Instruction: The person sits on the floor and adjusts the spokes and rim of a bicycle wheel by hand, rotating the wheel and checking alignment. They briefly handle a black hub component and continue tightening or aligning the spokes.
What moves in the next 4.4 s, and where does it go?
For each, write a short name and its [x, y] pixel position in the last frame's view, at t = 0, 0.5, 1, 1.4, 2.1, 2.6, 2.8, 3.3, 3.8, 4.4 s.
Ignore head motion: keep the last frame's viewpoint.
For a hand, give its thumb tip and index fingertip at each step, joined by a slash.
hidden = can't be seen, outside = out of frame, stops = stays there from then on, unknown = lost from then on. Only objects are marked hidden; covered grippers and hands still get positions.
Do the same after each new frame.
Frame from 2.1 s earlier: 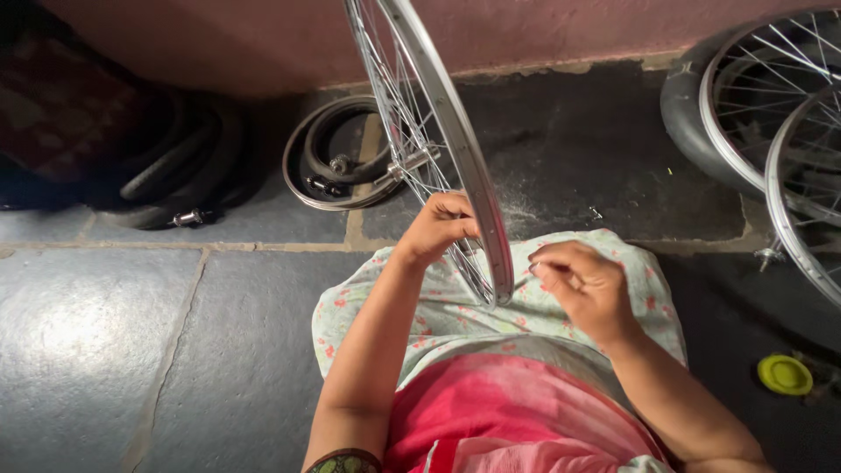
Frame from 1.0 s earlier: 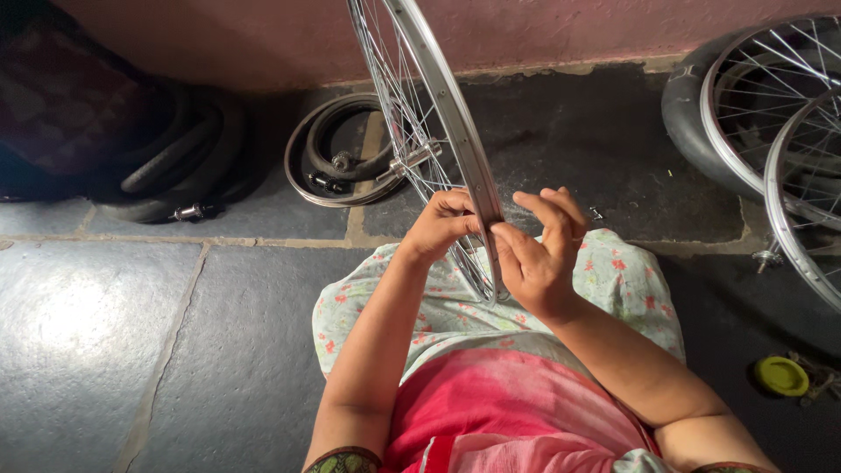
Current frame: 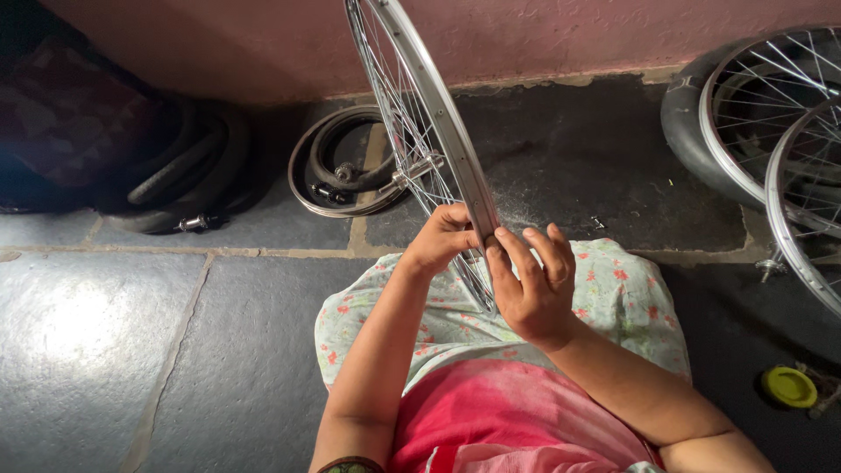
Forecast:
left hand: [482, 239]/[491, 231] [477, 239]/[487, 232] [480, 241]/[490, 232] [482, 237]/[491, 234] [485, 237]/[494, 243] [442, 198]/[445, 188] [448, 173]/[447, 158] [455, 152]/[470, 152] [455, 155]/[468, 152] [456, 158]/[473, 160]
right hand: [491, 249]/[493, 243] [502, 265]/[492, 242] [509, 273]/[529, 244] [504, 276]/[529, 236] [500, 280]/[517, 241] [500, 277]/[513, 241] [499, 278]/[514, 242] [501, 279]/[512, 245] [499, 279]/[507, 246] [499, 279]/[505, 247]

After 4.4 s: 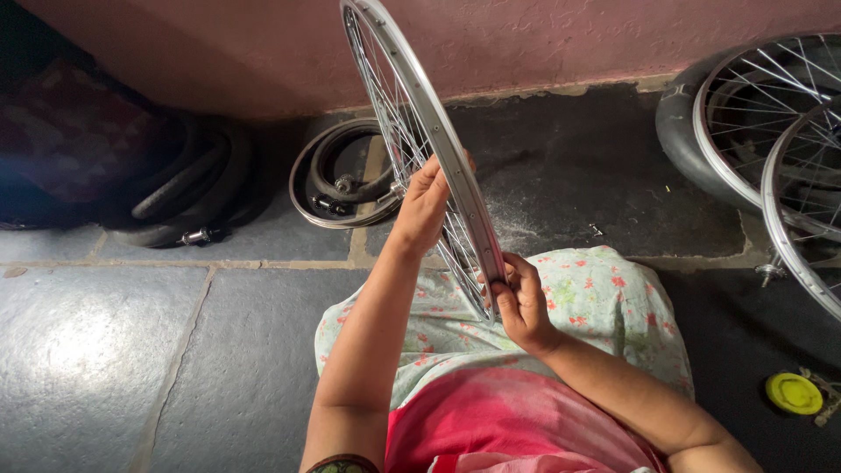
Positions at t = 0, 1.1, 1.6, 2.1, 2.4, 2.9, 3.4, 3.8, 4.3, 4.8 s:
silver spoked bicycle wheel: [424, 168] [424, 163] [415, 160] [405, 166] [412, 167] [416, 165] [420, 169] [435, 166] [452, 165] [444, 166]
left hand: [451, 168]/[468, 170] [433, 139]/[435, 130] [459, 213]/[393, 164] [362, 261]/[331, 191] [359, 272]/[338, 202] [369, 266]/[353, 195] [385, 268]/[361, 210] [412, 267]/[338, 205] [427, 280]/[383, 205] [411, 284]/[370, 200]
right hand: [497, 287]/[502, 255] [495, 291]/[501, 256] [459, 295]/[455, 256] [445, 284]/[435, 255] [467, 197]/[462, 179] [443, 116]/[450, 78] [413, 223]/[388, 209] [414, 212]/[401, 199] [444, 198]/[442, 187] [418, 229]/[403, 206]

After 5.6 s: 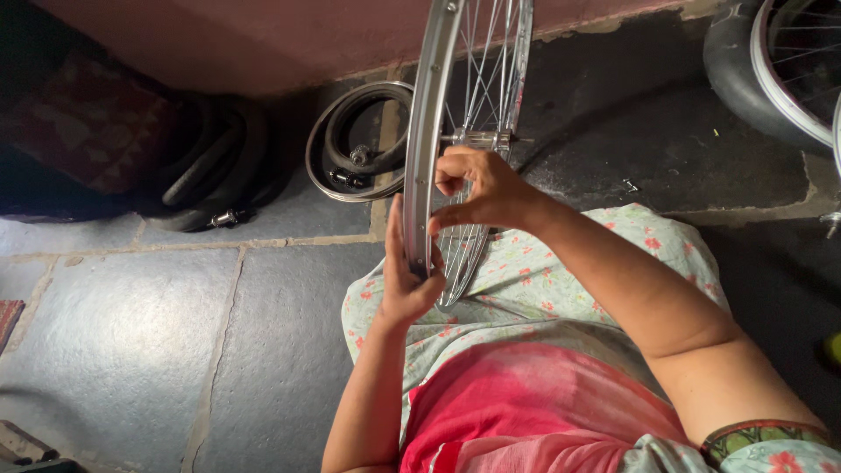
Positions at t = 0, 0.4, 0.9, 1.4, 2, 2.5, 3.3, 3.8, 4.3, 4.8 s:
silver spoked bicycle wheel: [470, 138] [479, 139] [473, 138] [465, 137] [452, 138] [416, 127] [404, 108] [417, 114] [431, 136] [448, 137]
left hand: [437, 273]/[394, 198] [428, 274]/[419, 220] [424, 274]/[418, 222] [446, 280]/[425, 238] [421, 248]/[419, 212] [382, 245]/[369, 199] [339, 203]/[324, 153] [400, 222]/[399, 182] [486, 210]/[468, 190] [504, 198]/[512, 163]
right hand: [432, 233]/[454, 197] [428, 249]/[474, 203] [416, 248]/[451, 222] [431, 189]/[427, 190] [458, 192]/[458, 172] [636, 177]/[641, 166] [632, 179]/[639, 174] [579, 138]/[576, 128] [498, 315]/[497, 305] [521, 279]/[521, 267]

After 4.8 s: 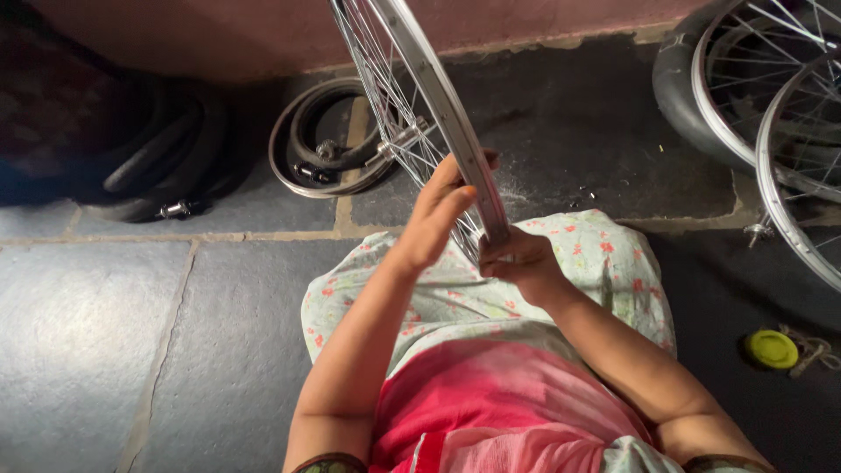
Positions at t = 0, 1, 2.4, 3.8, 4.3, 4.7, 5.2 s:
silver spoked bicycle wheel: [420, 131] [419, 130] [413, 136] [407, 124] [409, 125] [409, 126] [410, 114]
left hand: [474, 193]/[482, 159] [475, 184]/[482, 191] [476, 160]/[484, 156] [482, 164]/[495, 158] [476, 171]/[481, 158] [481, 163]/[494, 153] [478, 164]/[488, 162]
right hand: [486, 275]/[486, 263] [489, 296]/[488, 284] [493, 164]/[486, 150] [496, 171]/[489, 154] [487, 166]/[488, 153] [496, 171]/[487, 152] [474, 207]/[483, 171]

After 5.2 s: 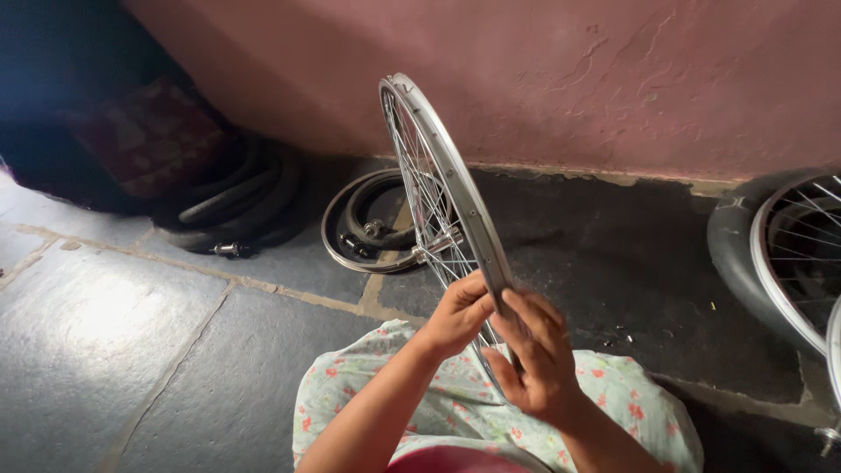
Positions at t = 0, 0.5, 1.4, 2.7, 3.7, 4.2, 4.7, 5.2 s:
silver spoked bicycle wheel: [444, 236] [450, 232] [453, 232] [452, 236] [471, 260] [490, 269] [449, 237] [452, 235]
black bicycle hub: [357, 247] [357, 247] [357, 247] [357, 247] [357, 247] [354, 247] [357, 228] [491, 101]
left hand: [501, 295]/[513, 294] [493, 305]/[501, 299] [487, 291]/[493, 282] [431, 299]/[430, 275] [373, 254]/[350, 236] [372, 252]/[352, 241] [377, 270]/[346, 240] [505, 153]/[466, 74]
right hand: [485, 344]/[498, 314] [494, 363]/[530, 330] [491, 368]/[531, 322] [499, 371]/[540, 325] [573, 412]/[594, 393] [578, 434]/[599, 414] [518, 400]/[520, 360] [482, 389]/[494, 354]

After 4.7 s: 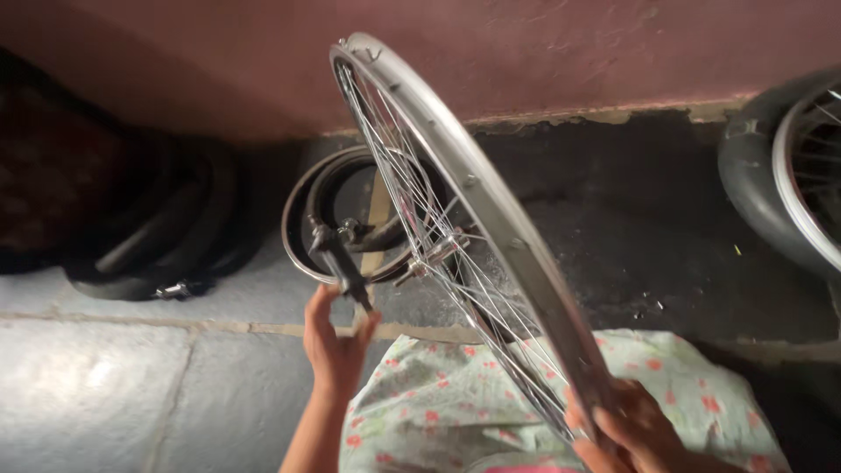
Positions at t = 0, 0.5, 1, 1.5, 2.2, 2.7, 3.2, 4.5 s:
silver spoked bicycle wheel: [453, 247] [472, 264] [507, 310] [515, 320] [512, 310] [510, 302] stops
black bicycle hub: [342, 265] [613, 152] [654, 170] [732, 232] [835, 436] [831, 435] [810, 417] [799, 429]
left hand: [379, 310]/[332, 287] [601, 209]/[531, 90] [613, 230]/[589, 102] [643, 266]/[623, 142] [627, 195]/[587, 167] [640, 180]/[600, 162] [642, 185]/[608, 164] [648, 197]/[608, 170]
right hand: [578, 428]/[578, 391] [545, 442]/[559, 409] [649, 282]/[720, 278] [642, 220]/[741, 184] [706, 375]/outside [699, 381]/outside [707, 370]/outside [691, 384]/outside

